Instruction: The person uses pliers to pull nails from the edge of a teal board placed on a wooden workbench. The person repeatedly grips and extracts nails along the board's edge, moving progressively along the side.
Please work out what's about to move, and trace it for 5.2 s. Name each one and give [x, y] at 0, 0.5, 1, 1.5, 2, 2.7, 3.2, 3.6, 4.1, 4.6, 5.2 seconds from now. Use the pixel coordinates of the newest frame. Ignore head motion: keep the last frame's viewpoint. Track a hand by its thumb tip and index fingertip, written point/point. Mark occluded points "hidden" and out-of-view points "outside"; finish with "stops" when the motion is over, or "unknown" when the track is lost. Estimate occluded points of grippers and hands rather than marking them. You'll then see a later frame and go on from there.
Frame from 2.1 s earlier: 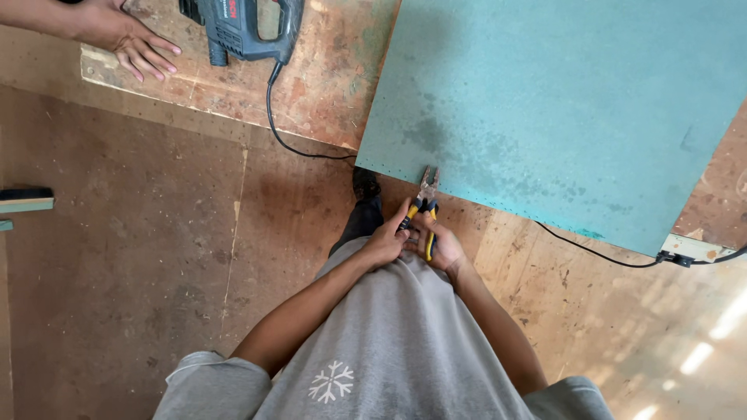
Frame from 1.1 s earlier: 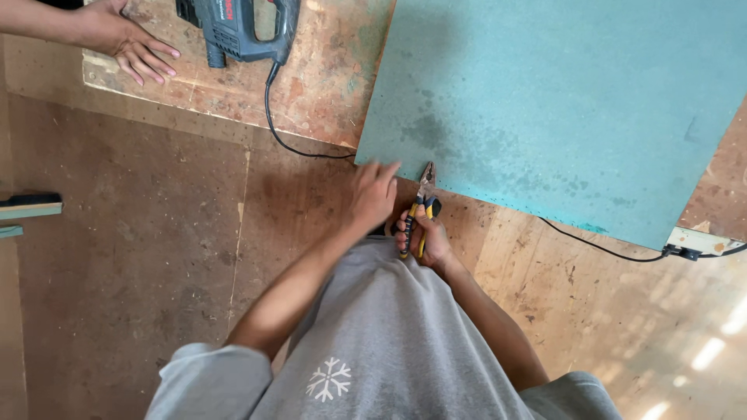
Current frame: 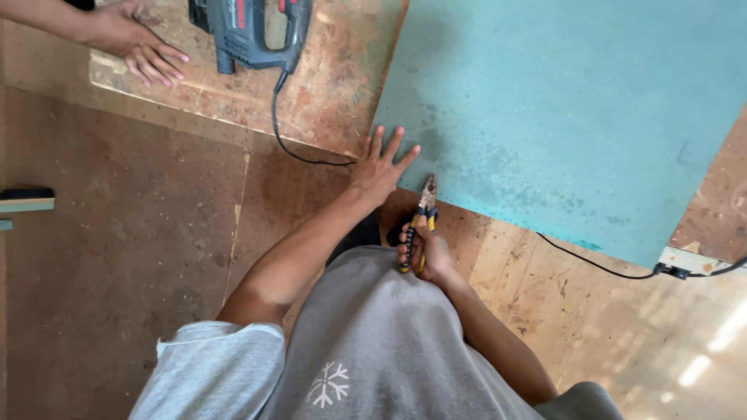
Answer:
yellow and blue handled pliers: [425, 212] [443, 192] [399, 207] [422, 216] [410, 215] [422, 216] [424, 218] [424, 217] [424, 215] [424, 214] [442, 205]
left hand: [392, 189]/[415, 150] [417, 171]/[433, 139] [415, 167]/[415, 172] [349, 105]/[356, 93] [399, 156]/[405, 133] [406, 169]/[404, 136] [418, 184]/[407, 134] [416, 182]/[406, 135] [393, 181]/[406, 135] stops
right hand: [422, 216]/[404, 228] [437, 194]/[417, 210] [377, 226]/[366, 217] [410, 231]/[398, 224] [401, 225]/[388, 224] [421, 225]/[404, 234] [424, 226]/[408, 236] [423, 223]/[407, 236] [424, 217]/[408, 236] [422, 216]/[410, 239] [428, 213]/[419, 219]

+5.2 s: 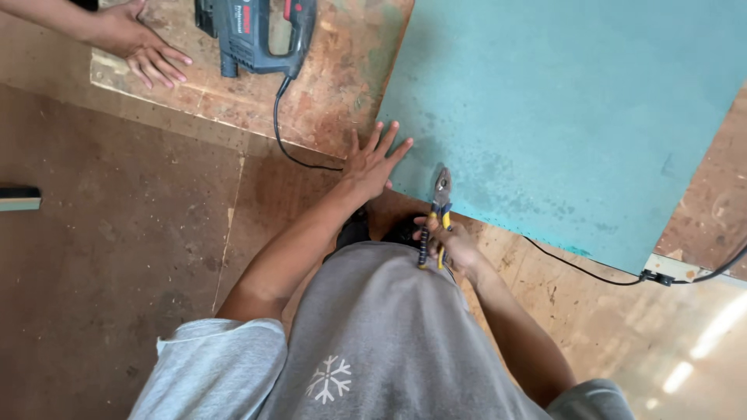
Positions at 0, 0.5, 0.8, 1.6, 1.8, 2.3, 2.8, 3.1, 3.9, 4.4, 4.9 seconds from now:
yellow and blue handled pliers: [440, 210] [423, 222] [414, 225] [422, 223] [424, 222] [426, 222] [425, 217] [429, 221] [433, 215] [417, 225] [421, 219]
small thin metal nail: hidden hidden hidden hidden hidden hidden hidden hidden [415, 201] [413, 181] hidden
left hand: [389, 184]/[409, 142] [405, 231]/[409, 238] [400, 234]/[408, 250] [414, 237]/[402, 239] [419, 236]/[406, 241] [406, 226]/[408, 228] [391, 178]/[415, 141] [400, 187]/[419, 150] [428, 176]/[436, 173] [426, 186]/[424, 196] [369, 109]/[372, 109]
right hand: [427, 217]/[417, 224] [414, 222]/[407, 248] [408, 227]/[408, 241] [430, 229]/[413, 236] [421, 225]/[424, 240] [428, 227]/[417, 246] [428, 221]/[415, 240] [430, 228]/[418, 248] [427, 228]/[411, 236] [400, 252]/[388, 242] [405, 240]/[399, 220]

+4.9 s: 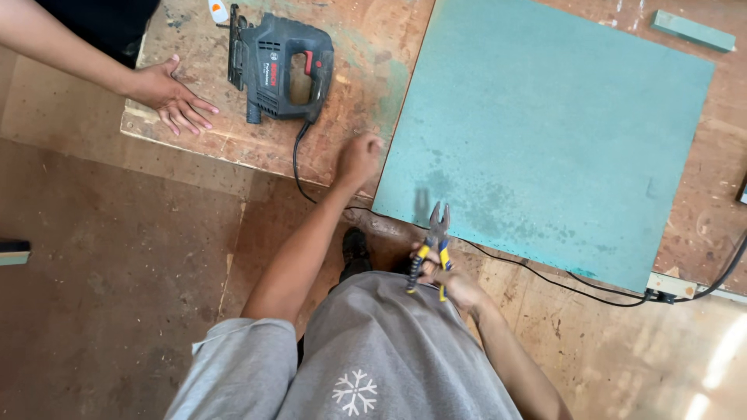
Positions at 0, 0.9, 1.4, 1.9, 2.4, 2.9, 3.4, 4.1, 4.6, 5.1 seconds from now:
yellow and blue handled pliers: [435, 243] [435, 243] [436, 243] [435, 237] [439, 241] [471, 205] [446, 231] [424, 253] stops
left hand: [380, 146]/[382, 146] [431, 207]/[419, 167] [427, 212]/[416, 166] [407, 217]/[413, 166] [396, 214]/[416, 172] [416, 194]/[414, 175] [438, 189]/[445, 192] [379, 144]/[381, 146] [413, 191]/[416, 170] [425, 217]/[420, 176]
right hand: [421, 263]/[413, 245] [440, 253]/[421, 258] [445, 248]/[426, 267] [439, 252]/[429, 264] [442, 254]/[435, 270] [468, 230]/[452, 237] [441, 256]/[424, 253] [415, 275]/[402, 260] [414, 265]/[397, 262] [418, 255]/[397, 267]

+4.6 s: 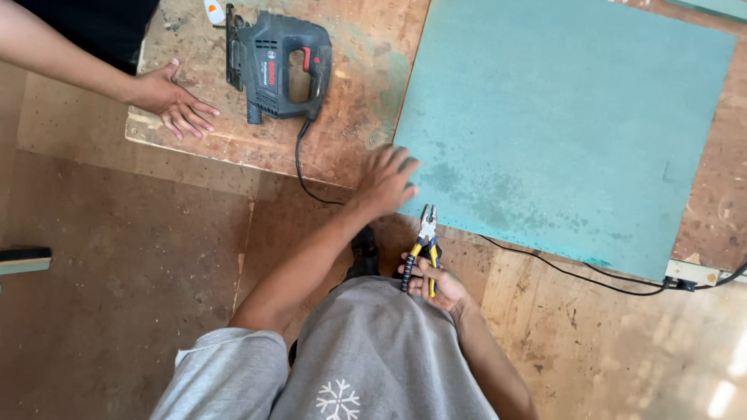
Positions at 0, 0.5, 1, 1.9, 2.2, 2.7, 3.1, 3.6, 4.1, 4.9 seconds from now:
yellow and blue handled pliers: [425, 243] [426, 241] [431, 241] [421, 220] [411, 225] [452, 243] [547, 290] [532, 266] [501, 257] [493, 255]
left hand: [416, 184]/[419, 162] [430, 210]/[423, 168] [409, 216]/[424, 171] [407, 190]/[416, 184] [411, 192]/[413, 191] [367, 141]/[366, 140] [370, 135]/[378, 124] [501, 232]/[500, 203] [500, 235]/[491, 206] [500, 242]/[492, 198]
right hand: [420, 259]/[403, 256] [423, 249]/[403, 261] [429, 251]/[415, 265] [419, 237]/[398, 248] [404, 252]/[387, 248] [437, 270]/[439, 243] [530, 299]/[528, 291] [525, 287]/[517, 271] [500, 276]/[484, 259] [487, 263]/[465, 261]

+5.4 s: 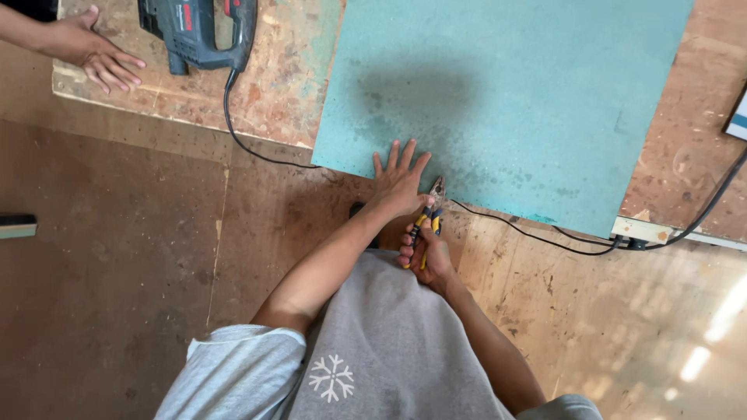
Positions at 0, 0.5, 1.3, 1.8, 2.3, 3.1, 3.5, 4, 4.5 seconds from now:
yellow and blue handled pliers: [431, 213] [468, 204] [517, 269] [514, 246] [533, 256] [553, 269] [545, 246] stops
left hand: [432, 199]/[427, 155] [406, 188]/[426, 164] [447, 194]/[447, 186] [482, 278]/[493, 245] [496, 284]/[511, 255] [533, 217]/[531, 216] [532, 222]/[537, 205] [537, 234]/[545, 204] [542, 206]/[550, 176]
right hand: [428, 217]/[407, 227] [463, 212]/[440, 214] [494, 268]/[493, 257] [482, 252]/[476, 247] [507, 275]/[501, 256] [536, 290]/[538, 263] [546, 267]/[528, 243] [547, 258]/[520, 243] [544, 253]/[522, 252]

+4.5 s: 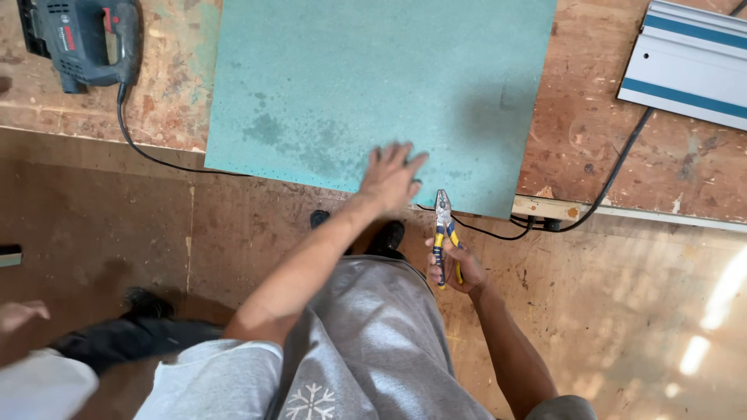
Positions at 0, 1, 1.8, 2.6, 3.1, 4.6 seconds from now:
yellow and blue handled pliers: [445, 230] [458, 221] [434, 251] [442, 227] stops
left hand: [420, 189]/[427, 159] [399, 177]/[409, 131] [394, 267]/[395, 261] [438, 270]/[434, 281] [434, 264]/[437, 281] [408, 176]/[403, 121]
right hand: [446, 239]/[428, 240] [460, 236]/[441, 240] [407, 260]/[410, 244] [438, 245]/[425, 236] [445, 244]/[421, 241] [442, 238]/[428, 252]

